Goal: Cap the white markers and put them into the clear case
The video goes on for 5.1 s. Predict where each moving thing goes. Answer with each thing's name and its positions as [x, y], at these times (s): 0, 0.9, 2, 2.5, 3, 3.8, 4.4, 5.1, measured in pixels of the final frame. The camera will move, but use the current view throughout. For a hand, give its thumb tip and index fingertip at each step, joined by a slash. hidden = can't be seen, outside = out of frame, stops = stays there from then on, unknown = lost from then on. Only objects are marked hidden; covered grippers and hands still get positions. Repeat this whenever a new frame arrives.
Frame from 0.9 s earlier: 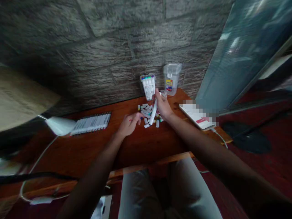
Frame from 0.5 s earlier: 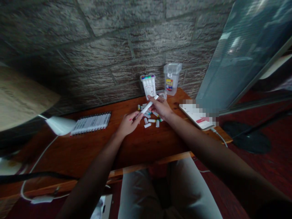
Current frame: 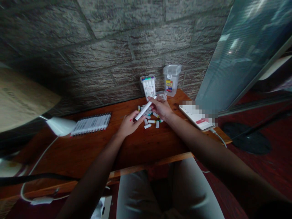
white marker: [146, 108] [162, 78] [145, 75] [145, 81] hidden hidden hidden hidden
left hand: [144, 118]/[143, 117] [140, 113]/[140, 112] [138, 114]/[141, 116] [139, 114]/[141, 116] [139, 113]/[141, 114] [128, 112]/[128, 111] [124, 115]/[117, 111] [130, 109]/[129, 110]
right hand: [147, 97]/[152, 102] [169, 80]/[173, 76] [143, 68]/[144, 66] [143, 76]/[144, 78] [146, 74]/[145, 77] [154, 94]/[159, 103] [157, 93]/[160, 102] [152, 95]/[157, 104]

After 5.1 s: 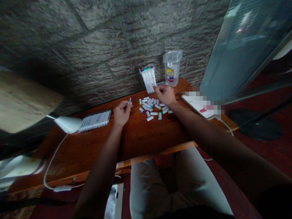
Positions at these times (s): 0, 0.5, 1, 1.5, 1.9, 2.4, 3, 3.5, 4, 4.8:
white marker: [129, 103] [135, 106] [137, 107] [136, 107] [134, 107] [135, 108] stops
left hand: [131, 103]/[131, 104] [133, 100]/[134, 102] [138, 102]/[136, 106] [132, 99]/[135, 109] [133, 99]/[133, 110] [136, 99]/[136, 110] [137, 100]/[136, 110] stops
right hand: [153, 86]/[158, 95] [133, 111]/[136, 106] [135, 110]/[137, 108] [136, 107]/[135, 107] [142, 108]/[141, 108] [144, 111]/[142, 111] [146, 109]/[143, 108] [147, 108]/[145, 107] [146, 109]/[146, 107] [145, 98]/[142, 100]

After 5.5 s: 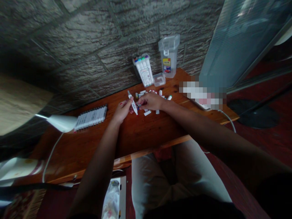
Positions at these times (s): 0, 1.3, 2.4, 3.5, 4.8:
right hand: [141, 108]/[139, 107] [144, 107]/[138, 106] [134, 97]/[138, 100] [139, 119]/[133, 113] [136, 91]/[143, 96]

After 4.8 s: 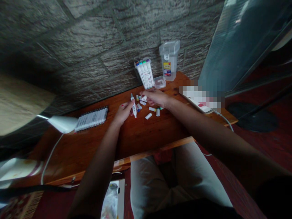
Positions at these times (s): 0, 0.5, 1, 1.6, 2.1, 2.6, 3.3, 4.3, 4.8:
white marker: [134, 106] [134, 111] [136, 112] [138, 111] [137, 111] [143, 93] [139, 103] [133, 104] [135, 104]
white marker cap with red end: [145, 99] [143, 96] [141, 94] [139, 95] [140, 95] [152, 80] [141, 88] [152, 83] [151, 84]
left hand: [136, 98]/[136, 108] [140, 103]/[139, 109] [142, 105]/[139, 111] [142, 106]/[140, 111] [142, 104]/[141, 109] [137, 100]/[140, 108] stops
right hand: [137, 93]/[144, 98] [135, 92]/[141, 98] [138, 90]/[141, 92] [135, 100]/[139, 104] [135, 101]/[140, 104] [144, 80]/[149, 89] [136, 91]/[142, 97] [150, 87]/[150, 89] [148, 87]/[148, 91]

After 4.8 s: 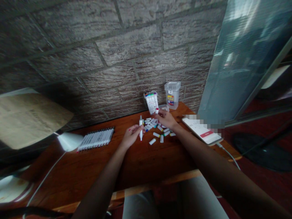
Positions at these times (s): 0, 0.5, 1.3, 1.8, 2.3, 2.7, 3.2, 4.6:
white marker: [141, 128] [143, 132] [145, 131] [145, 132] [144, 131] [155, 117] [160, 116] [162, 122]
white marker cap with red end: [157, 111] [154, 112] [148, 119] [148, 121] [148, 119] [154, 110] [158, 109] [165, 110]
left hand: [144, 126]/[144, 130] [147, 129]/[145, 133] [150, 132]/[146, 136] [150, 132]/[146, 135] [148, 130]/[147, 134] [141, 124]/[146, 132] [141, 124]/[147, 133] [146, 127]/[147, 134]
right hand: [154, 114]/[154, 117] [149, 114]/[150, 119] [145, 123]/[148, 128] [147, 118]/[146, 118] [145, 125]/[144, 119] [153, 110]/[153, 108] [156, 109]/[157, 106] [162, 103]/[160, 109]

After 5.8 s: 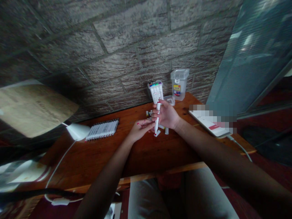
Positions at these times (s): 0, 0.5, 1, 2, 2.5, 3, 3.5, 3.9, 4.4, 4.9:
white marker: [157, 119] [165, 114] [164, 115] stops
white marker cap with red end: [159, 105] [169, 102] stops
right hand: [158, 99]/[156, 106] [167, 94]/[168, 102] [165, 95]/[165, 102] [165, 96]/[165, 102] [165, 97]/[165, 103] stops

